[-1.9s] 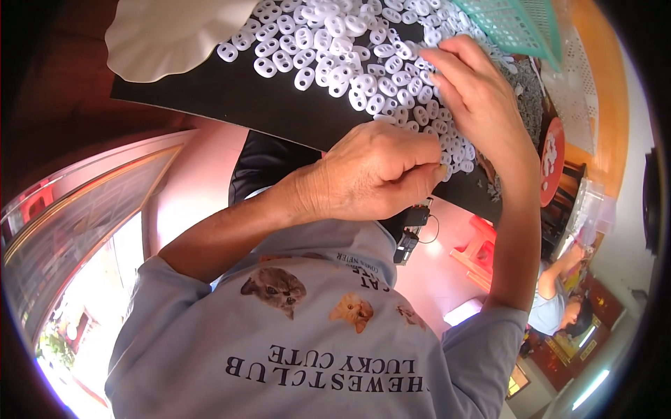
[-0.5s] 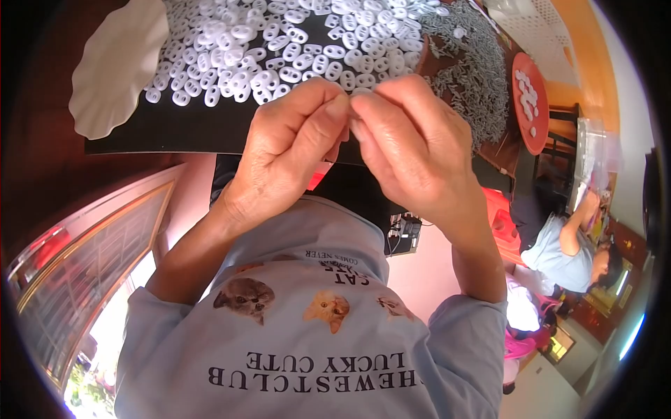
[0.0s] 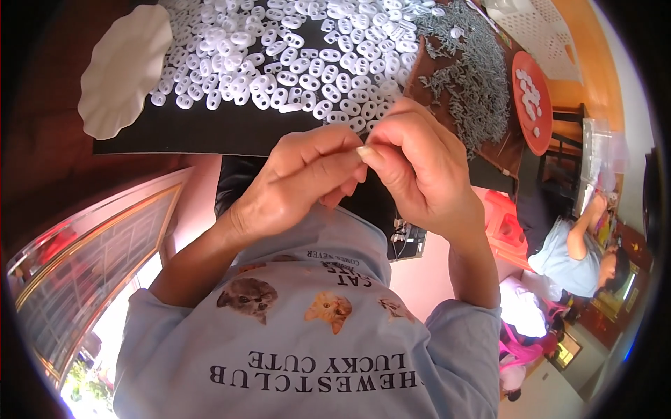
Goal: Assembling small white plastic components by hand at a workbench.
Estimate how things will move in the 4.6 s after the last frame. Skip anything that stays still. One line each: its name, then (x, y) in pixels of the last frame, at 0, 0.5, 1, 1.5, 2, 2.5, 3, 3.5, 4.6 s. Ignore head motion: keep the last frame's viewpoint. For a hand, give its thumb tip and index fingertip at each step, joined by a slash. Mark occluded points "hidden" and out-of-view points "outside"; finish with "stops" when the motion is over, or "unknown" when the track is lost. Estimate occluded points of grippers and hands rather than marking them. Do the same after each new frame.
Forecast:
white plastic cord lock plunger: hidden hidden hidden hidden hidden hidden (356, 117) (351, 113) (332, 109)
small metal spring: hidden hidden hidden hidden hidden hidden (388, 93) (361, 106) hidden
left hand: (352, 159)/(357, 174) (343, 154)/(343, 158) (342, 138)/(339, 150) (342, 135)/(339, 147) (343, 135)/(332, 146) (341, 136)/(342, 147) (343, 120)/(351, 136) (336, 115)/(347, 134) (321, 110)/(334, 128)
right hand: (362, 150)/(379, 141) (477, 251)/(475, 245) (490, 357)/(511, 365) (465, 87)/(465, 80) (472, 91)/(475, 87) (469, 85)/(466, 75) (404, 96)/(396, 86) (368, 98)/(367, 98) (342, 99)/(341, 105)

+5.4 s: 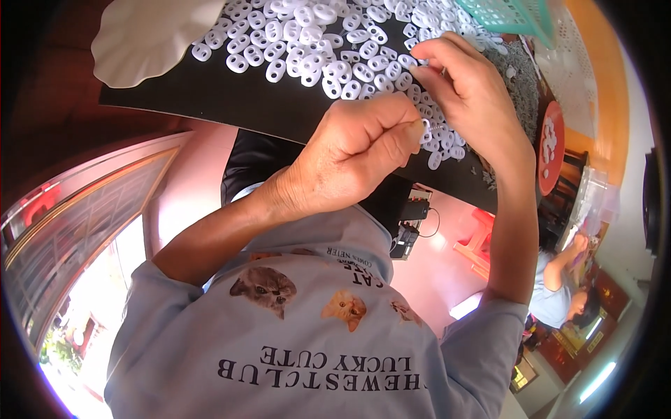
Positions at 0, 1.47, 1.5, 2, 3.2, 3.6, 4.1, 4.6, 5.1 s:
white plastic cord lock plunger: (426, 131) (406, 114) (404, 113) (400, 134) (406, 146) (411, 145) (415, 138) (420, 131) hidden
small metal spring: hidden (419, 109) (418, 108) (414, 131) (420, 144) hidden hidden hidden hidden
white oval cord lock shell: (421, 61) (421, 114) (416, 120) (429, 133) (435, 144) (426, 142) (427, 134) (429, 130) (433, 144)
left hand: (413, 128)/(412, 147) (381, 103)/(401, 125) (379, 100)/(399, 124) (382, 123)/(395, 140) (385, 136)/(395, 150) (396, 137)/(407, 148) (405, 129)/(412, 141) (401, 128)/(412, 145) (424, 134)/(420, 150)
right hand: (426, 70)/(429, 61) (421, 118)/(417, 115) (423, 118)/(418, 117) (435, 122)/(428, 130) (444, 131)/(431, 141) (434, 129)/(426, 140) (435, 120)/(423, 134) (416, 133)/(422, 122) (425, 147)/(435, 124)

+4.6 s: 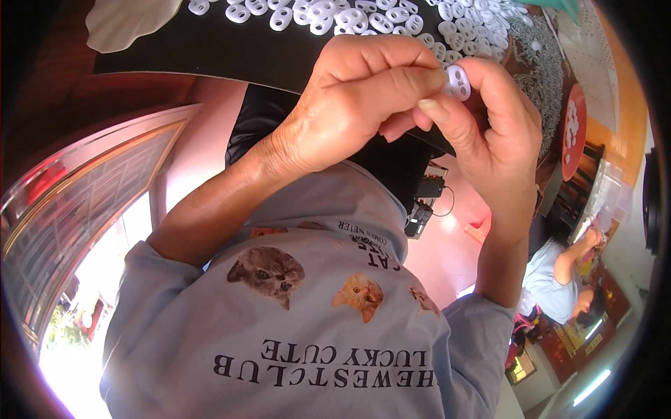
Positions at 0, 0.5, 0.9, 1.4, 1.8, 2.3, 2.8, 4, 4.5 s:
white plastic cord lock plunger: (448, 84) hidden hidden hidden (445, 120) (437, 121) hidden hidden hidden
white oval cord lock shell: (458, 83) (461, 102) (460, 104) (464, 118) (458, 118) (449, 120) (443, 126) (448, 121) hidden
left hand: (426, 76)/(439, 99) (452, 87)/(446, 106) (448, 88)/(447, 107) (453, 107)/(449, 124) (436, 102)/(445, 115) (428, 123)/(450, 112) (422, 126)/(432, 118) (438, 101)/(412, 128) (461, 119)/(402, 130)
right hand: (442, 87)/(449, 75) (451, 107)/(463, 78) (445, 105)/(467, 89) (434, 116)/(470, 111) (415, 139)/(463, 109) (403, 130)/(456, 116) (404, 131)/(456, 128) (480, 107)/(467, 116) (581, 139)/(571, 144)

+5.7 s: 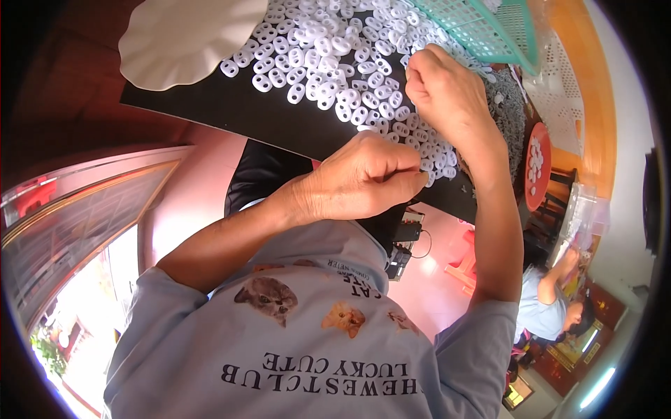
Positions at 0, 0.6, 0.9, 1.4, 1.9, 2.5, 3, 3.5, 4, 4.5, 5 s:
white plastic cord lock plunger: (407, 61) (425, 135) (432, 182) (443, 185) (431, 177) (430, 163) (421, 163) (420, 162) (424, 155) (425, 161) (423, 161)
left hand: (420, 179)/(388, 186) (421, 181)/(427, 166) (431, 177)/(417, 181) (439, 185)/(428, 188) (421, 174)/(419, 183) (420, 156)/(431, 162) (415, 154)/(421, 163) (406, 155)/(418, 166) (417, 152)/(416, 160) (419, 154)/(413, 167) (420, 156)/(414, 166)
right hand: (419, 72)/(424, 69) (435, 170)/(429, 182) (440, 187)/(438, 198) (474, 165)/(475, 164) (497, 120)/(499, 118) (452, 152)/(457, 148) (440, 155)/(445, 146) (442, 153)/(443, 148) (433, 149)/(438, 148) (430, 150)/(437, 162) (428, 149)/(434, 158)

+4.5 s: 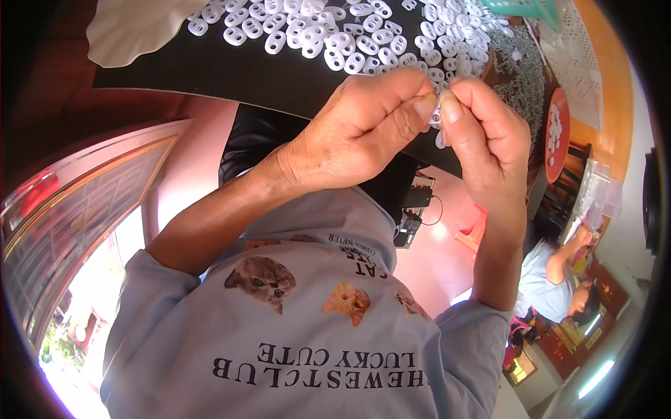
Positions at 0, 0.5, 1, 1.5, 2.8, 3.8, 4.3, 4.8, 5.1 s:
white plastic cord lock plunger: (435, 115) (433, 116) (432, 117) (429, 117) (424, 102) (428, 102) (427, 103) (430, 108) (432, 102)
white oval cord lock shell: hidden hidden hidden (429, 16) hidden (450, 105) (448, 105) (439, 105) (442, 97)
left hand: (428, 106)/(420, 122) (429, 109)/(422, 122) (421, 107)/(413, 124) (422, 107)/(413, 123) (407, 83)/(413, 110) (413, 99)/(418, 116) (413, 103)/(415, 120) (426, 100)/(414, 120) (425, 97)/(419, 119)
right hand: (442, 101)/(451, 117) (439, 100)/(447, 112) (465, 62)/(467, 58) (436, 22)/(437, 17) (425, 81)/(420, 77) (457, 92)/(445, 103) (453, 94)/(445, 101) (445, 94)/(437, 104) (433, 100)/(442, 99)

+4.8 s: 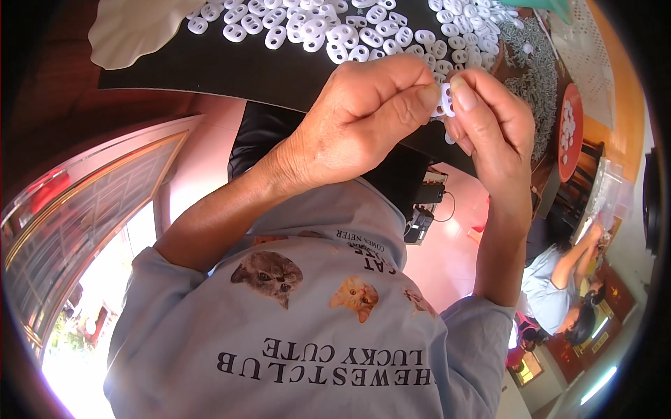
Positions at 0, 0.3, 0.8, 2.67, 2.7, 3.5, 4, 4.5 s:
white plastic cord lock plunger: (437, 103) (440, 97) (443, 120) hidden hidden hidden hidden hidden
white oval cord lock shell: (448, 100) (450, 92) (454, 116) (442, 125) (442, 125) hidden hidden (434, 122)
left hand: (433, 94)/(422, 115) (432, 91)/(427, 114) (434, 98)/(434, 119) (428, 115)/(424, 128) (429, 115)/(425, 127) (417, 110)/(418, 122) (412, 115)/(412, 122) (420, 105)/(409, 128)
right hand: (454, 88)/(445, 99) (440, 94)/(451, 94) (438, 123)/(453, 98) (423, 133)/(445, 113) (422, 133)/(445, 111) (394, 121)/(435, 118) (387, 116)/(429, 118) (447, 133)/(448, 114)

